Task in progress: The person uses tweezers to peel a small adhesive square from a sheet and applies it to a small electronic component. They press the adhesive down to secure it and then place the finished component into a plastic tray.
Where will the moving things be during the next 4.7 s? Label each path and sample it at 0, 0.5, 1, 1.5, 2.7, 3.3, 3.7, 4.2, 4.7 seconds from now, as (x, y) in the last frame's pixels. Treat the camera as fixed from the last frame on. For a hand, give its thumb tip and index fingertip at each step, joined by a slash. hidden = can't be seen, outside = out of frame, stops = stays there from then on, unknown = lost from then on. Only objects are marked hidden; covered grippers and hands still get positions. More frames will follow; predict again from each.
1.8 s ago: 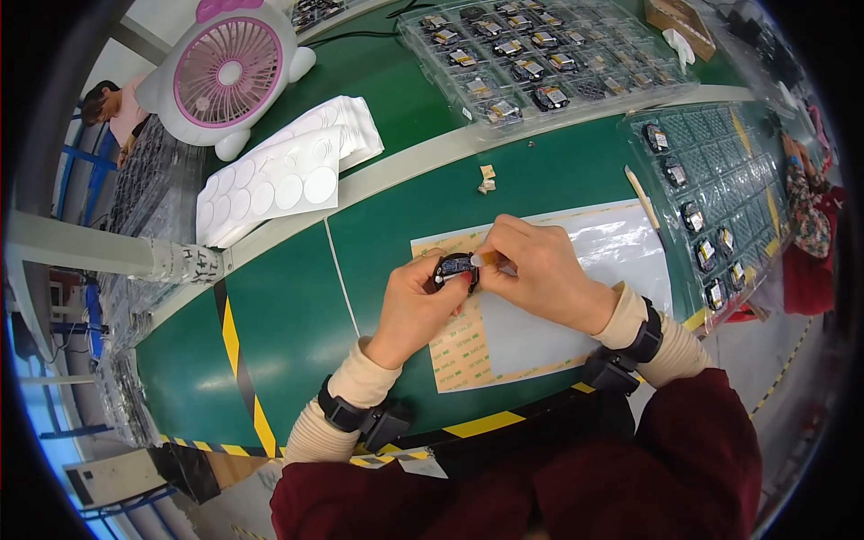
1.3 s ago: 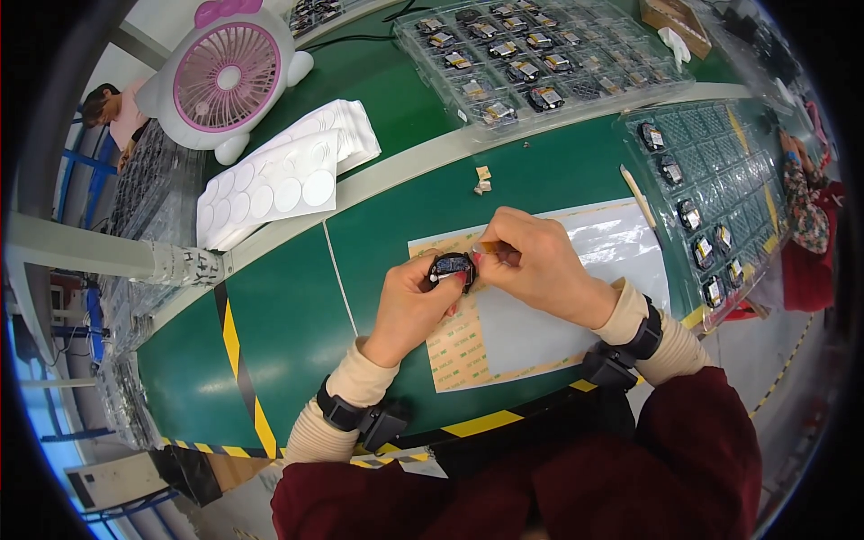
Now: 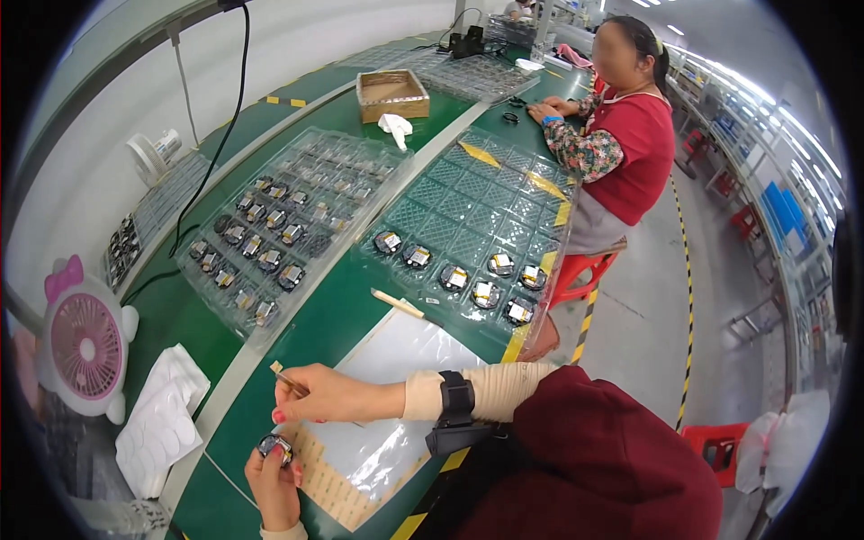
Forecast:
round black electronic component: (275, 450) (274, 450) (272, 450) (270, 448) (301, 483) (295, 485) (289, 447) (291, 441) (297, 439)
metal tweezers: (293, 383) (294, 384) (292, 385) (290, 381) (318, 394) (320, 404) (328, 313) (299, 340) (294, 352)
left hand: (273, 445)/(283, 441) (273, 447)/(281, 440) (270, 448)/(278, 441) (268, 445)/(275, 440) (312, 484)/(318, 481) (293, 480)/(314, 484) (283, 439)/(302, 426) (282, 433)/(300, 421) (287, 433)/(302, 421)
right hand: (277, 415)/(289, 416) (278, 412)/(293, 413) (277, 405)/(287, 411) (277, 409)/(283, 410) (294, 411)/(285, 410) (302, 417)/(291, 416) (311, 318)/(307, 317) (290, 347)/(288, 338) (288, 355)/(282, 351)

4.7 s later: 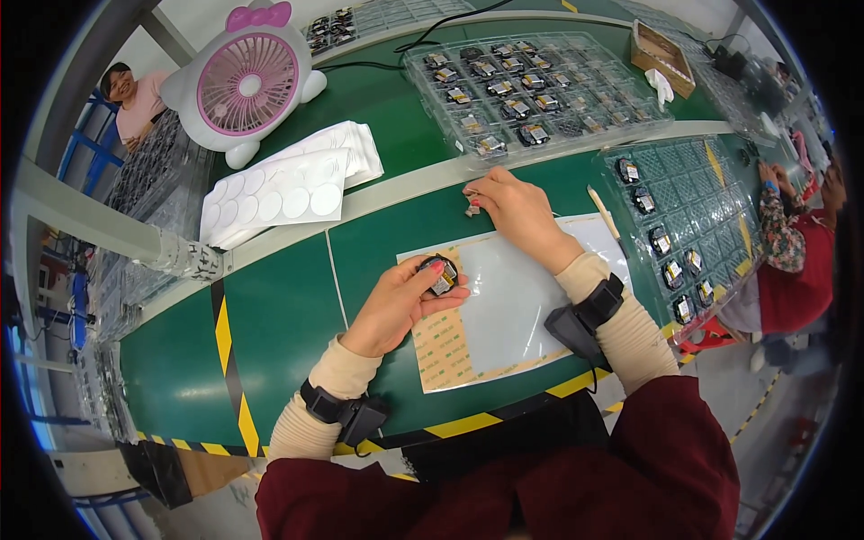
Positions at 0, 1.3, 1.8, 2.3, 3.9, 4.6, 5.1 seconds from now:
round black electronic component: (437, 275) (439, 275) (436, 275) (410, 285) hidden (454, 279) (453, 278)
metal tweezers: (487, 200) (492, 206) (491, 207) (458, 199) (529, 224) (501, 192) (512, 178)
right hand: (480, 197)/(476, 191) (479, 212)/(488, 208) (479, 208)/(478, 204) (443, 196)/(445, 193) (502, 224)/(497, 220) (490, 204)/(493, 203) (501, 199)/(498, 196)

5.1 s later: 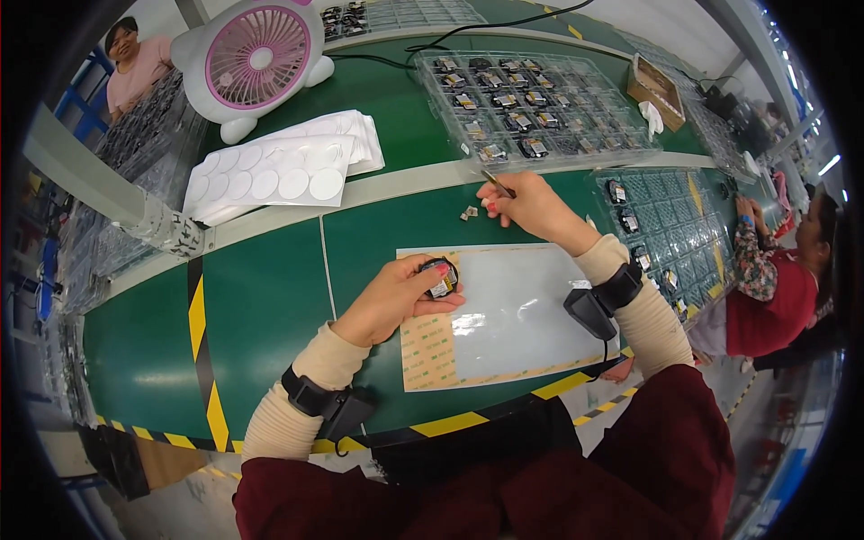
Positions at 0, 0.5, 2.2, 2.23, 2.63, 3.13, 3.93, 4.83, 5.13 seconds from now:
round black electronic component: (437, 277) (438, 277) (424, 251) (424, 251) (424, 248) (431, 258) (450, 271) (465, 123) (477, 127)
metal tweezers: (501, 186) (511, 217) (504, 274) (501, 283) (498, 308) (479, 280) (476, 283) (486, 276) (483, 276)
left hand: (444, 267)/(455, 272) (444, 276)/(456, 270) (422, 253)/(423, 242) (422, 253)/(421, 243) (421, 252)/(416, 243) (436, 265)/(437, 256) (428, 264)/(450, 254) (454, 122)/(457, 109) (442, 107)/(447, 100)
right hand: (488, 204)/(485, 202) (486, 220)/(480, 214) (477, 269)/(468, 254) (475, 274)/(465, 261) (470, 293)/(460, 269) (457, 276)/(444, 246) (454, 284)/(452, 261) (476, 257)/(478, 232) (472, 262)/(473, 236)

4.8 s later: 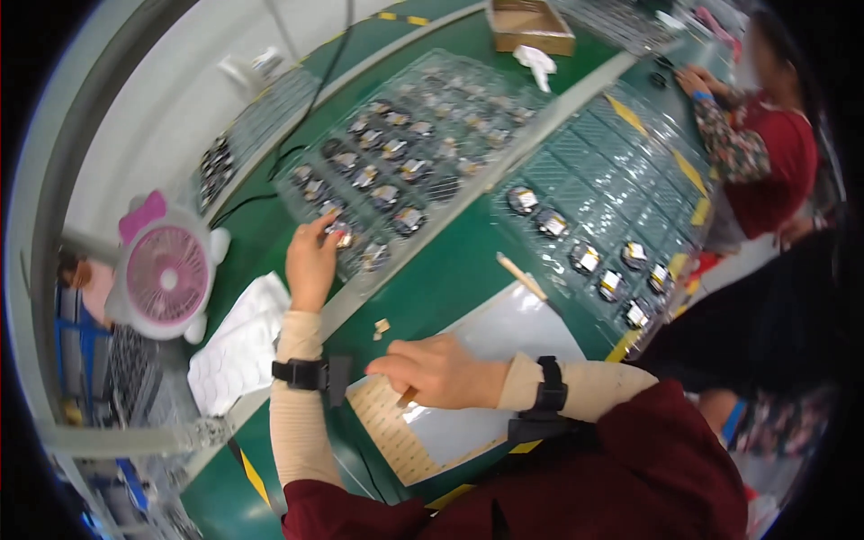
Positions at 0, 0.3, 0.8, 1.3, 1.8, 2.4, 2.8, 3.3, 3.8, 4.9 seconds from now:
round black electronic component: (331, 209) (331, 209) (331, 209) (331, 209) (331, 209) (338, 215) (360, 318) (367, 353) stops
metal tweezers: (410, 391) (411, 389) (411, 390) (419, 388) (420, 382) (421, 367) (428, 301) (428, 321) stops
left hand: (339, 231)/(334, 217) (322, 222)/(323, 211) (321, 203)/(312, 203) (338, 203)/(320, 202) (339, 205)/(327, 204) (332, 204)/(317, 205) (361, 317)/(353, 308) (375, 350)/(357, 348) (377, 348)/(362, 345) (377, 350)/(370, 345)
right hand: (400, 373)/(381, 364) (399, 377)/(381, 367) (404, 381)/(385, 373) (413, 378)/(403, 373) (411, 366)/(392, 358) (403, 345)/(383, 337) (404, 309)/(394, 295) (399, 338)/(395, 338) (404, 332)/(402, 329) (391, 339)/(394, 334)

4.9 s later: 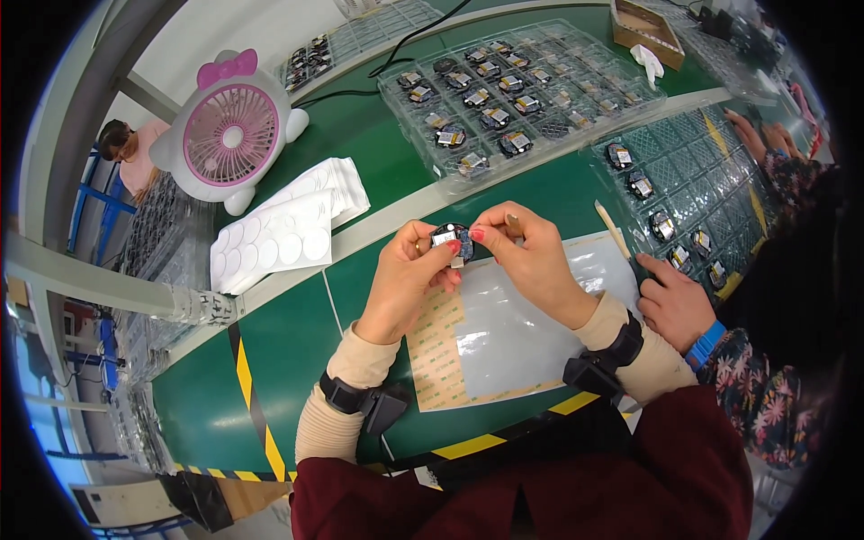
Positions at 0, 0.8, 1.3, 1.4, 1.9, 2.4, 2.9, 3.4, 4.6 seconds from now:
round black electronic component: (452, 243) (437, 227) (450, 236) (451, 235) (411, 214) (423, 213) (425, 216) (436, 223) (459, 238)
metal tweezers: (513, 228) (506, 240) (498, 248) (500, 247) (484, 216) (491, 209) (495, 202) (496, 204) (501, 223)
left hand: (453, 245)/(445, 241) (434, 231)/(440, 224) (453, 237)/(448, 231) (456, 235)/(450, 230) (411, 212)/(413, 211) (420, 214)/(426, 213) (411, 213)/(425, 213) (423, 220)/(435, 217) (454, 240)/(459, 227)
right hand: (476, 234)/(478, 232) (477, 237)/(473, 231) (474, 243)/(479, 241) (475, 245)/(481, 243) (474, 223)/(482, 220) (476, 220)/(495, 217) (478, 208)/(476, 211) (474, 211)/(471, 207) (477, 221)/(480, 215)

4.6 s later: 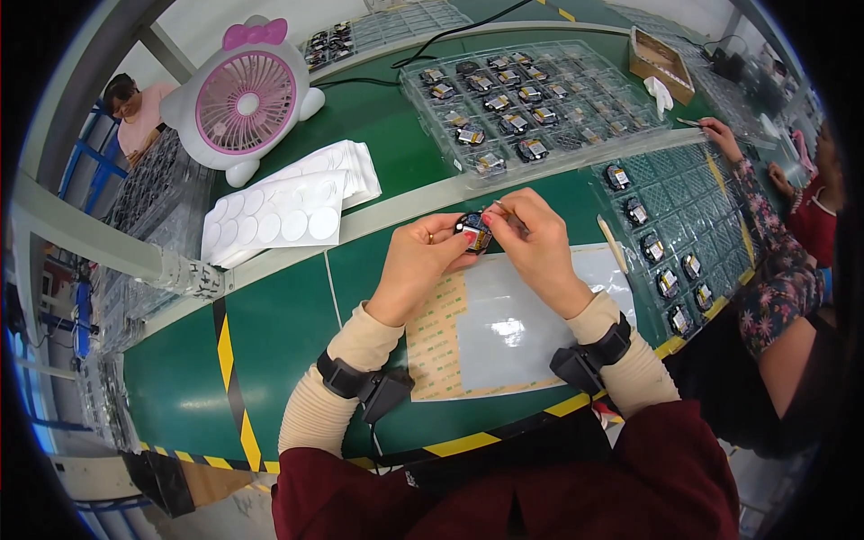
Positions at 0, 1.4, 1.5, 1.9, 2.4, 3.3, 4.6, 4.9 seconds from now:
round black electronic component: (473, 232) (458, 111) stops
round black electronic component: (441, 90) (441, 90) (441, 90) (441, 90) (441, 90) (449, 231) (462, 246) (465, 256)
metal tweezers: (516, 223) hidden hidden (524, 202) (505, 219) (511, 223) (509, 249) (503, 253)
left hand: (468, 234)/(473, 222) (440, 100)/(423, 97) (437, 95)/(422, 94) (433, 94)/(422, 94) (441, 97)/(419, 95) (450, 239)/(455, 214) (464, 261)/(469, 219) (472, 266)/(483, 228)
right hand: (493, 218)/(496, 212) (479, 255)/(482, 246) (486, 242)/(489, 232) (502, 210)/(497, 210) (491, 216)/(497, 223) (489, 222)/(479, 214) (488, 247)/(495, 249) (490, 252)/(499, 255)

